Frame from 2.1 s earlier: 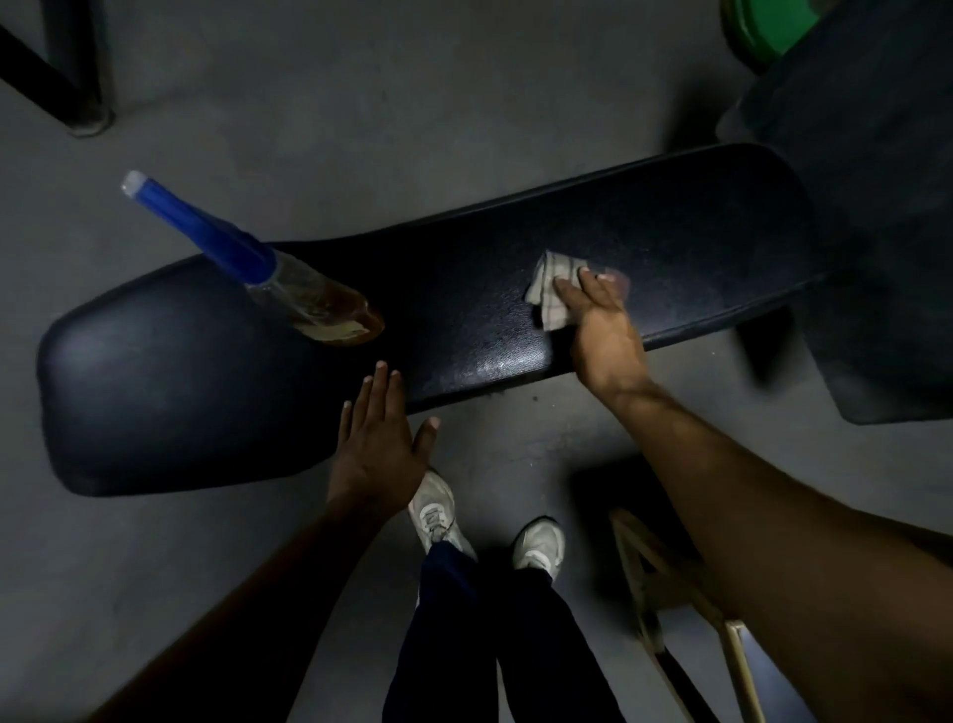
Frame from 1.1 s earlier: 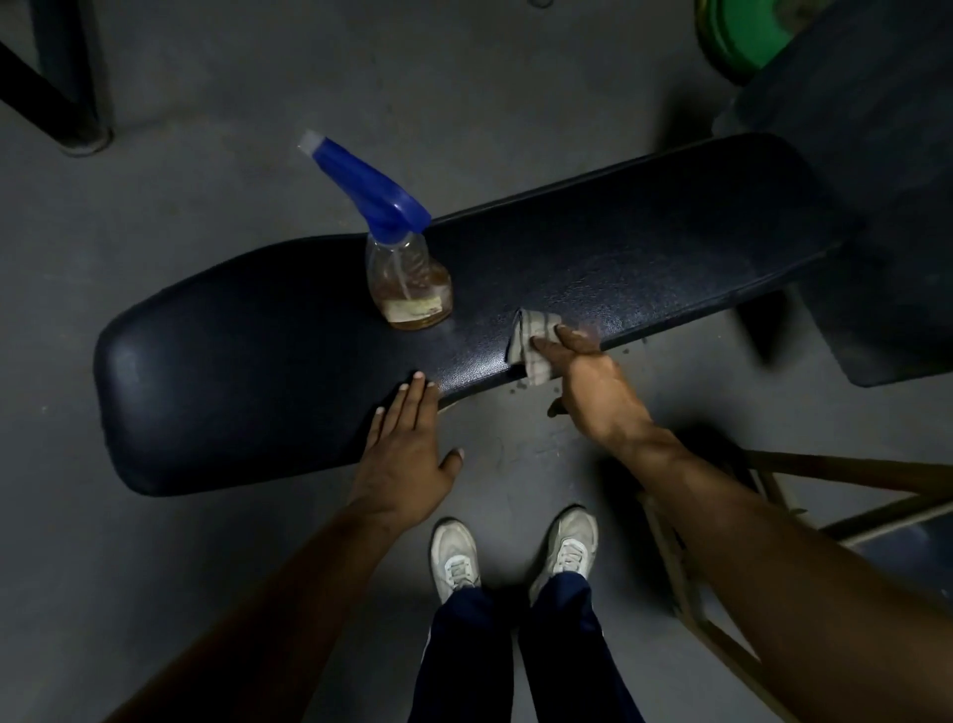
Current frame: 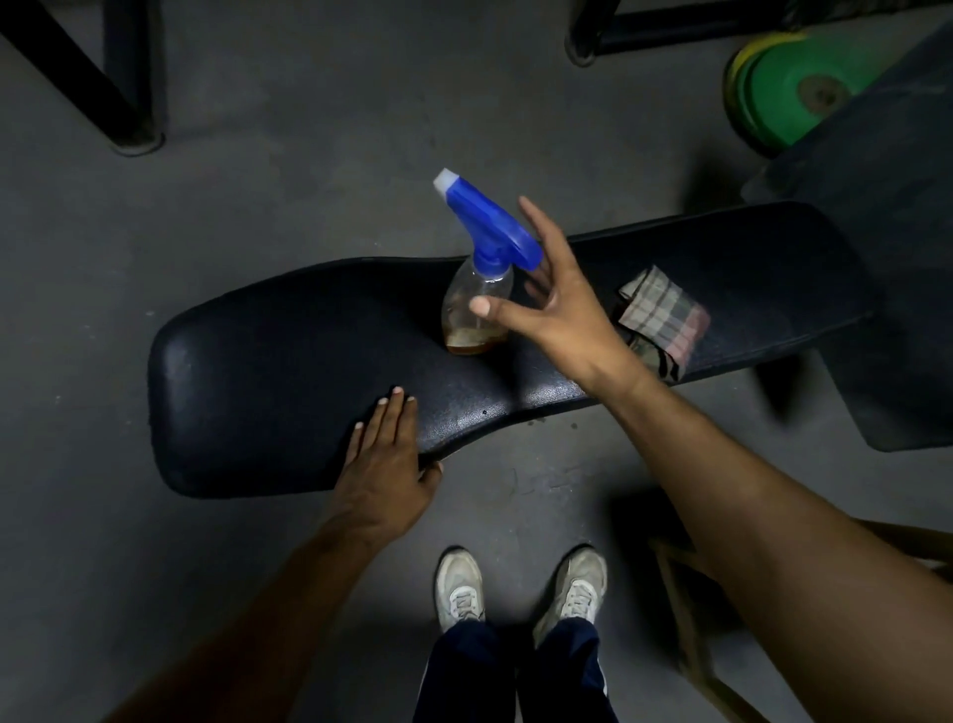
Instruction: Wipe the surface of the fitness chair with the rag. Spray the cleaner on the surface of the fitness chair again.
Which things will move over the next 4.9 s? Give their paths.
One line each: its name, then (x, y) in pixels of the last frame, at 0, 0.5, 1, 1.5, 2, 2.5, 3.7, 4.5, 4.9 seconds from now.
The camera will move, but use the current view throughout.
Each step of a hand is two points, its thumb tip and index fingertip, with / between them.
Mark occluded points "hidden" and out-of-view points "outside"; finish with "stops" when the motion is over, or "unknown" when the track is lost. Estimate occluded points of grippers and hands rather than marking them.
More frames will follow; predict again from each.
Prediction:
spray bottle with blue nozzle: (482, 279) (460, 280) (549, 436) (592, 549) (562, 587) (578, 572) (465, 492) (351, 484) (345, 521)
left hand: (436, 457)/(406, 391) (426, 464)/(392, 394) (429, 469)/(392, 396) (429, 469)/(389, 399) (408, 507)/(350, 452) (385, 518)/(318, 470) (317, 478)/(259, 425) (246, 474)/(169, 440) (236, 489)/(151, 457)
right hand: (471, 313)/(517, 210) (412, 275)/(412, 245) (518, 397)/(523, 367) (559, 499)/(563, 485) (507, 547)/(512, 528) (529, 524)/(534, 513) (402, 454)/(419, 439) (277, 463)/(292, 444) (261, 518)/(285, 497)

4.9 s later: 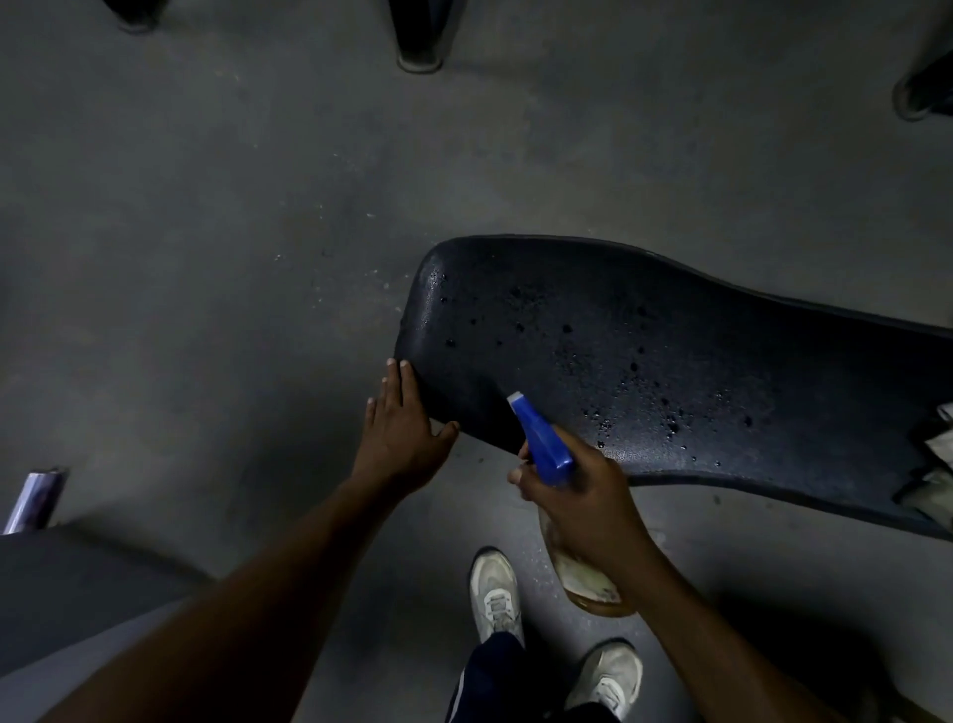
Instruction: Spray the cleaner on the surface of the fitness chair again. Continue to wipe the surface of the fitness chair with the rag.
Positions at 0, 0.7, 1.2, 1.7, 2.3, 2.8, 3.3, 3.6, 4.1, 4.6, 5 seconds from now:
spray bottle with blue nozzle: (572, 510) (666, 582) (817, 579) outside outside outside stops
checkered rag: (935, 470) (935, 470) (935, 470) (935, 470) (935, 470) (935, 470) (926, 469) (895, 507) (746, 429) (645, 452) (682, 377)
left hand: (459, 420)/(403, 357) (512, 442)/(464, 364) (631, 449)/(613, 356) (772, 466)/(760, 367) (807, 470)/(791, 376) (803, 464)/(789, 372) (783, 488)/(768, 397) (759, 481)/(741, 392) (649, 453)/(625, 370) (604, 419)/(565, 356) (562, 388)/(533, 327)
right hand: (514, 471)/(526, 459) (610, 542)/(624, 527) (766, 526)/(797, 508) outside outside outside outside outside (778, 479)/(810, 420) (664, 503)/(657, 432) (672, 415)/(687, 354)

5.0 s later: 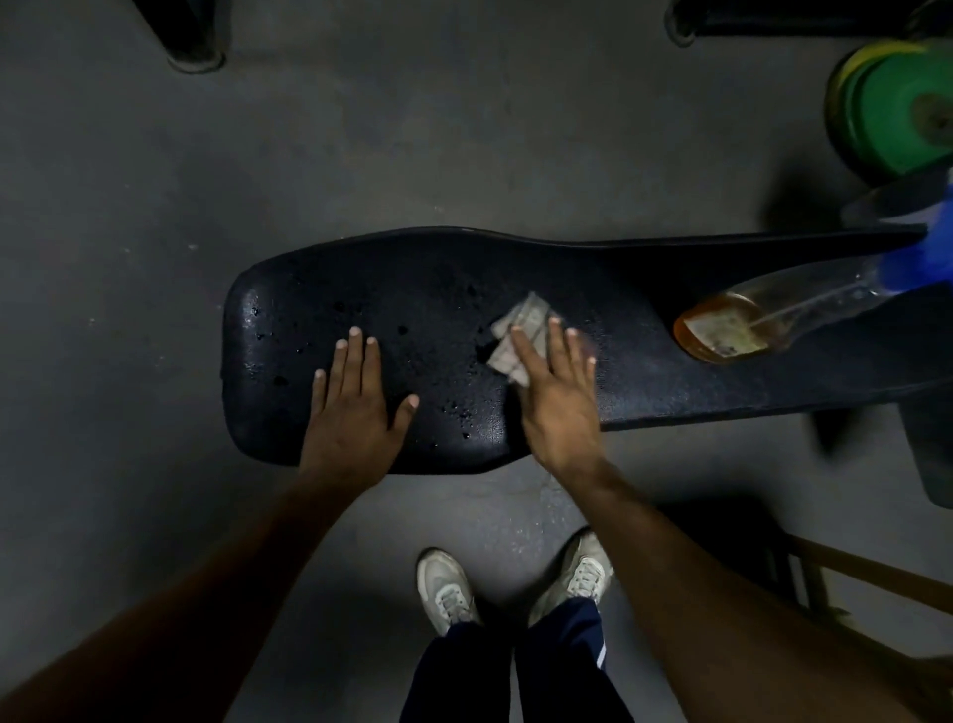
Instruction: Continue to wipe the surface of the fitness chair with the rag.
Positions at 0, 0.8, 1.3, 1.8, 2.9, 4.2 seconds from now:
checkered rag: (533, 340) (469, 336) (488, 252) (562, 262) (334, 316) (226, 366)
left hand: (411, 393)/(365, 339) (427, 395)/(370, 337) (429, 394)/(370, 340) (427, 391)/(366, 335) (274, 380)/(213, 340) (119, 366)/(190, 375)
right hand: (525, 384)/(520, 323) (487, 376)/(451, 320) (501, 292)/(475, 237) (567, 299)/(551, 250) (361, 352)/(303, 302) (248, 397)/(191, 368)

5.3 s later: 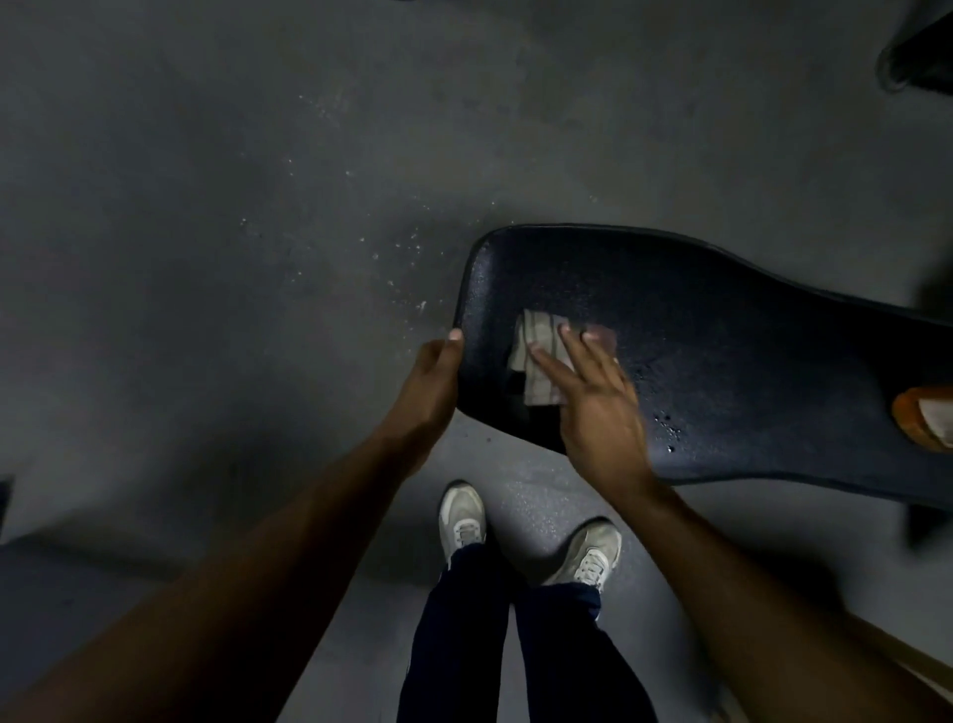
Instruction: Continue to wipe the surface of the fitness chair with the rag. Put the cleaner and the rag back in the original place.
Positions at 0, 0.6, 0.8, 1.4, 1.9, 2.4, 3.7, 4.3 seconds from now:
spray bottle with blue nozzle: (928, 419) (928, 419) (928, 419) (928, 419) (928, 419) (928, 419) (900, 354) outside
checkered rag: (555, 355) (651, 375) (629, 309) (725, 407) (719, 461) (770, 428) outside outside
left hand: (453, 334)/(473, 349) (520, 340)/(477, 321) (524, 347)/(474, 322) (546, 364)/(486, 317) (651, 391)/(611, 336) (734, 420)/(691, 359) outside outside
right hand: (578, 406)/(537, 341) (671, 422)/(642, 358) (626, 360)/(615, 296) (723, 460)/(715, 392) (733, 519)/(717, 445) (777, 474)/(765, 404) outside outside

